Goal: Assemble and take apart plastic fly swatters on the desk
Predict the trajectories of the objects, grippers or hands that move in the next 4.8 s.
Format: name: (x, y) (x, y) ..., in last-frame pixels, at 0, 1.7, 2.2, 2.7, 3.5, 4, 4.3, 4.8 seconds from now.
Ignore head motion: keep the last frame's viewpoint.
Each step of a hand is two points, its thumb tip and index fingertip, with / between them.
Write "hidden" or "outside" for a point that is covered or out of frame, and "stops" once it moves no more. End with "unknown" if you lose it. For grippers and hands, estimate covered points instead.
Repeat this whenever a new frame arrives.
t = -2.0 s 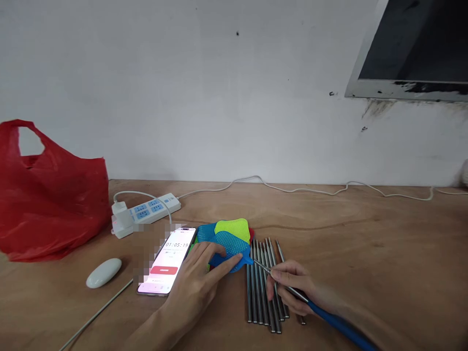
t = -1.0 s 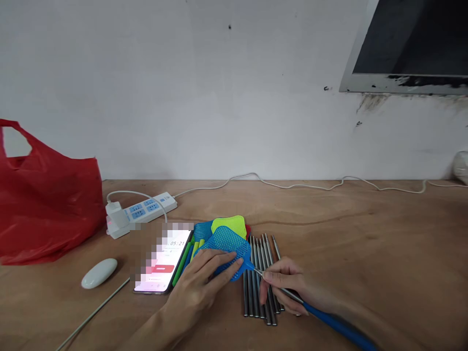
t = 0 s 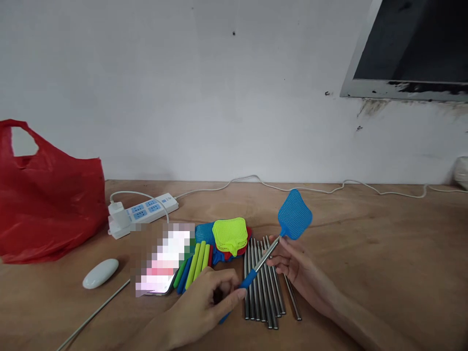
blue mesh swatter head: (295, 214) (290, 232) (289, 231) (284, 227) (293, 223) (303, 222) (308, 223) (295, 232)
metal rod with blue grip: (250, 278) (248, 269) (247, 268) (245, 265) (244, 268) (241, 273) (236, 272) (237, 268)
left hand: (245, 287)/(228, 306) (242, 278)/(233, 298) (242, 278)/(233, 297) (241, 274)/(233, 296) (244, 284)/(230, 307) (233, 289)/(225, 308) (228, 286)/(225, 300) (233, 281)/(230, 296)

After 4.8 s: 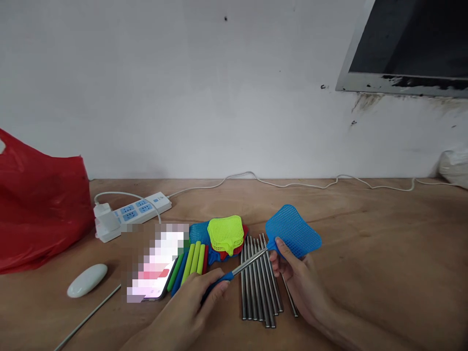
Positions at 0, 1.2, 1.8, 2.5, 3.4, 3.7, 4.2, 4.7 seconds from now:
blue mesh swatter head: (292, 231) (275, 216) (276, 221) stops
metal rod with blue grip: (233, 274) (317, 275) (304, 264) stops
lime green handle grip: (195, 259) hidden (201, 260) (222, 297) (216, 289) stops
telescopic metal rod: (290, 297) (290, 297) (290, 297) (287, 282) (261, 255) (262, 255) (252, 261) (255, 264)
left hand: (229, 283)/(226, 297) (215, 261)/(220, 260) (208, 254)/(206, 246) (234, 292)/(240, 296) (232, 281)/(232, 287) (232, 278)/(234, 283) stops
right hand: (275, 239)/(278, 253) (286, 235)/(296, 241) (279, 239)/(289, 249) (280, 259)/(287, 262) (276, 233)/(275, 242) (275, 238)/(275, 245) (276, 237)/(274, 244) (267, 253)/(263, 254)

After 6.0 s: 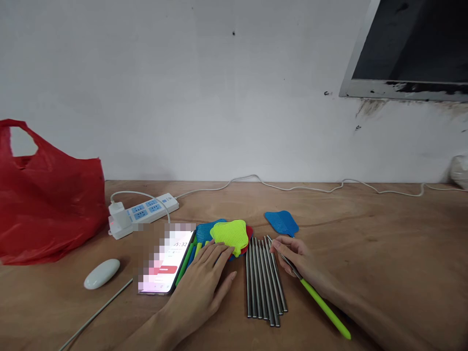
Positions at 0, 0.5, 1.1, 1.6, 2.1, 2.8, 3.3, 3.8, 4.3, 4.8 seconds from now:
lime green handle grip: (325, 309) (324, 319) (336, 317) (339, 323) (338, 323) (342, 329) (339, 330) (238, 273) (226, 298) (225, 305)
telescopic metal rod: (285, 259) (284, 264) (279, 279) (281, 288) (282, 285) (272, 278) (293, 296) (271, 247) (265, 261) (262, 265)
lime green mesh swatter head: (229, 235) (232, 249) (228, 254) (229, 258) (230, 253) (231, 253) (233, 254) (301, 224) (304, 230) (299, 231)
left hand: (233, 272)/(237, 252) (218, 261)/(233, 258) (214, 264)/(244, 259) (214, 271)/(244, 265) (228, 276)/(234, 239) (221, 250)/(220, 228) (223, 254)/(223, 232) (229, 259)/(227, 277) (238, 272)/(237, 289) (248, 290)/(235, 299)
right hand: (272, 239)/(271, 254) (269, 245)/(267, 263) (265, 269)/(258, 288) (264, 278)/(256, 300) (265, 273)/(257, 293) (264, 275)/(258, 294) (262, 275)/(265, 297) (285, 238)/(281, 234) (282, 246)/(280, 247) (279, 244)/(273, 248)

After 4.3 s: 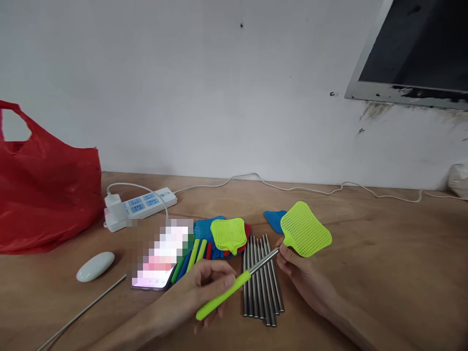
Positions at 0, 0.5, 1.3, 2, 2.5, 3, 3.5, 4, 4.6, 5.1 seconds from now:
lime green handle grip: (223, 296) (220, 303) hidden hidden (231, 290) (236, 295) (291, 302) (309, 291) (315, 295) (318, 301)
telescopic metal rod: (264, 260) (260, 264) (258, 267) (261, 259) (256, 268) (258, 272) (297, 250) (287, 245) stops
lime green mesh swatter head: (305, 230) (299, 231) (305, 225) (307, 221) (298, 235) (302, 236) (308, 204) (273, 209) (277, 215) (276, 223)
left hand: (237, 271)/(234, 287) (246, 289)/(232, 298) (248, 287)/(237, 307) (243, 282)/(237, 303) (250, 289)/(248, 308) (252, 293)/(245, 311) (249, 291)/(247, 309) (247, 297)/(241, 320) (245, 299)/(239, 322) (235, 285)/(232, 303)
right hand: (282, 245)/(279, 247) (279, 243)/(272, 247) (276, 247)/(274, 248) (292, 227)/(287, 233) (273, 250)/(268, 256) (277, 251)/(268, 257) (299, 228)/(294, 240) (280, 237)/(281, 237) (290, 242)/(288, 238) (286, 242)/(288, 245)

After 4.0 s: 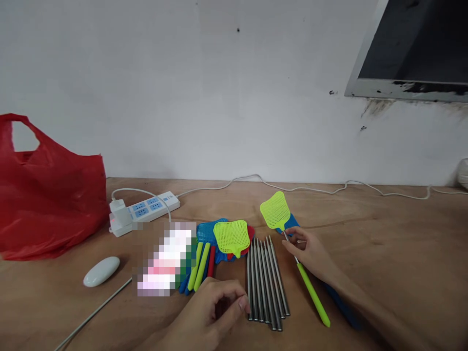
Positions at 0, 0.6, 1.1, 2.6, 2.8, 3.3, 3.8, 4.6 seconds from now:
lime green handle grip: (314, 294) (321, 297) (324, 304) (333, 324) stops
lime green mesh swatter head: (275, 211) (280, 216) (279, 224) stops
lime green handle grip: (202, 266) (202, 266) (202, 266) (230, 271) (234, 282) (232, 281) (236, 294) (274, 274)
telescopic metal rod: (279, 276) (279, 276) (279, 276) (288, 270) (294, 245) (279, 250) (278, 269) (292, 232)
left hand: (251, 300)/(247, 324) (249, 303)/(244, 326) (239, 289)/(237, 306) (228, 277)/(221, 288) (235, 288)/(229, 293) (235, 284)/(232, 286) (241, 293)/(233, 296) (235, 277)/(240, 261)
right hand: (283, 238)/(285, 238) (294, 243)/(291, 239) (290, 243)/(292, 246) (281, 256)/(290, 264) (289, 233)/(293, 240) (278, 250)/(278, 249) (266, 280)/(261, 279) (287, 234)/(281, 245)

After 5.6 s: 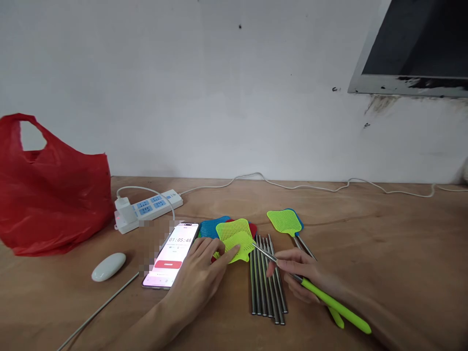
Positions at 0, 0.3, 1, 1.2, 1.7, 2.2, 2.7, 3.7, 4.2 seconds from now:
lime green handle grip: (336, 306) (339, 309) (340, 308) (342, 310) (334, 308) (333, 313) (328, 313) (238, 299) (245, 286)
telescopic metal rod: (276, 261) (277, 270) (277, 272) (277, 277) (275, 270) (276, 274) (279, 260) (269, 261) (262, 268)
lime green mesh swatter head: (235, 245) (233, 243) (229, 249) (226, 252) (230, 242) (226, 244) (238, 221) (304, 219) (300, 225)
left hand: (223, 256)/(244, 247) (218, 256)/(243, 242) (220, 260)/(245, 252) (220, 263)/(246, 257) (231, 263)/(240, 235) (218, 240)/(217, 223) (209, 230)/(205, 213) (256, 285)/(251, 295) (255, 289)/(251, 299)
right hand: (275, 261)/(269, 279) (277, 273)/(271, 295) (273, 276)/(269, 298) (275, 277)/(267, 300) (270, 273)/(262, 292) (270, 275)/(262, 291) (274, 250)/(268, 262) (281, 244)/(277, 248) (277, 248)/(277, 248)

